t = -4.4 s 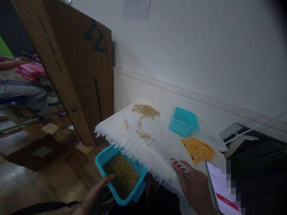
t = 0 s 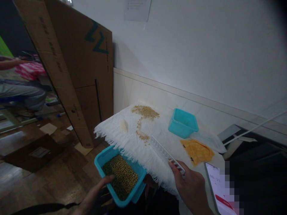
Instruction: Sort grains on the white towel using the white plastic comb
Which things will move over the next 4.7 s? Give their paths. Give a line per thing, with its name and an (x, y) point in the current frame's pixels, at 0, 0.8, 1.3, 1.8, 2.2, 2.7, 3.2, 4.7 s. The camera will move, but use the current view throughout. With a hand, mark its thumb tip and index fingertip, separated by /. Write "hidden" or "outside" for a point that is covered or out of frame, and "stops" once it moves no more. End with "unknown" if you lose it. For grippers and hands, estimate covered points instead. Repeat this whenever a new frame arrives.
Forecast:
white plastic comb: (165, 156) (161, 154) (154, 153) (147, 163) (158, 144) (157, 145) (157, 145) (152, 148)
right hand: (173, 163)/(169, 162) (168, 160)/(165, 159) (162, 159)/(158, 157) (158, 164)/(152, 166) (164, 149)/(162, 150) (163, 149)/(161, 151) (162, 150)/(161, 151) (158, 152)/(156, 153)

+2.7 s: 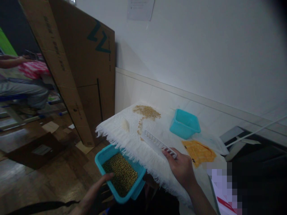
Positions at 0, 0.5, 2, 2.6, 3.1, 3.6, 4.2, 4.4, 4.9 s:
white plastic comb: (158, 145) (159, 145) (154, 148) (147, 157) (153, 139) (153, 140) (152, 139) (151, 142) (146, 146)
right hand: (165, 150)/(162, 152) (164, 150)/(162, 152) (160, 152)/(157, 154) (157, 158)/(153, 159) (159, 144)/(158, 145) (158, 143)/(158, 146) (158, 143)/(156, 145) (156, 145)/(155, 147) (153, 149)/(150, 150)

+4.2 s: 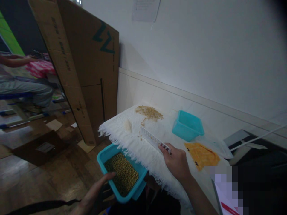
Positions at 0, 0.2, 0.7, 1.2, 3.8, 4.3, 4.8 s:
white plastic comb: (155, 140) (154, 143) (149, 147) (145, 149) (167, 155) (166, 158) (164, 159)
teal tub containing beans: (122, 173) (122, 173) (120, 170) (119, 168) hidden (124, 175) (124, 174)
small cluster of yellow soybeans: (141, 136) (140, 138) (145, 136) (145, 136) (146, 140) (145, 142) (144, 143)
right hand: (161, 145)/(159, 147) (160, 146)/(158, 149) (156, 150)/(152, 151) (150, 152)/(146, 153) (175, 161)/(171, 164) (175, 164)/(171, 168) (172, 164)/(168, 167)

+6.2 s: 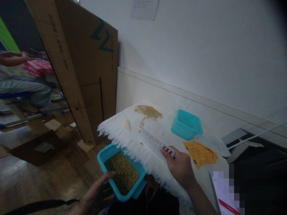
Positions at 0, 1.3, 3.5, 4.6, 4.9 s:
white plastic comb: (157, 144) (150, 149) (161, 143) (155, 138) (152, 139)
left hand: (110, 171)/(114, 173) (102, 183)/(111, 176) (105, 179)/(113, 172) (101, 189)/(107, 176) (108, 174)/(112, 173)
right hand: (163, 147)/(162, 152) (157, 152)/(156, 157) (167, 144)/(168, 152) (160, 143)/(160, 149) (158, 144)/(158, 150)

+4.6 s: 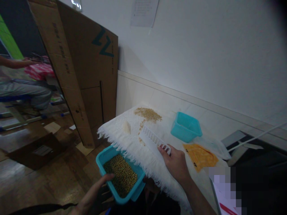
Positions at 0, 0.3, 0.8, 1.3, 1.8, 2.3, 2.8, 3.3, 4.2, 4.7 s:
white plastic comb: (154, 141) (152, 142) (151, 146) (155, 149) (151, 147) (150, 146) (150, 147) (149, 147) (142, 151) (155, 147)
small cluster of yellow soybeans: (141, 140) (139, 142) (136, 142) (137, 144) (134, 143) (134, 144) (134, 144) (134, 146) hidden hidden
left hand: (101, 193)/(107, 180) (108, 178)/(112, 177) (108, 176)/(113, 177) (110, 174)/(114, 175) (108, 175)/(112, 176) (111, 173)/(115, 179) (110, 173)/(114, 179) (110, 174)/(113, 177) (108, 170)/(111, 175) (110, 169)/(113, 175)
right hand: (160, 146)/(160, 152) (158, 147)/(157, 153) (158, 148)/(157, 154) (160, 152)/(160, 158) (156, 149)/(157, 155) (156, 146)/(157, 152) (156, 147)/(158, 154) (155, 147)/(156, 153) (149, 152)/(149, 158) (160, 146)/(160, 148)

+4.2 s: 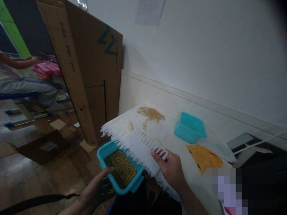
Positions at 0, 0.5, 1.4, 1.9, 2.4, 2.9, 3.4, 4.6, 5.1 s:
white plastic comb: (146, 150) (158, 147) (160, 135) (152, 133) (150, 136) (149, 136) (150, 138) (147, 141) (144, 149)
right hand: (152, 151)/(152, 158) (163, 146)/(163, 148) (165, 135)/(166, 137) (158, 133)/(160, 138) (156, 135)/(158, 140) (155, 137)/(158, 142) (156, 138)/(158, 143) (153, 142)/(155, 147) (150, 151)/(151, 157)

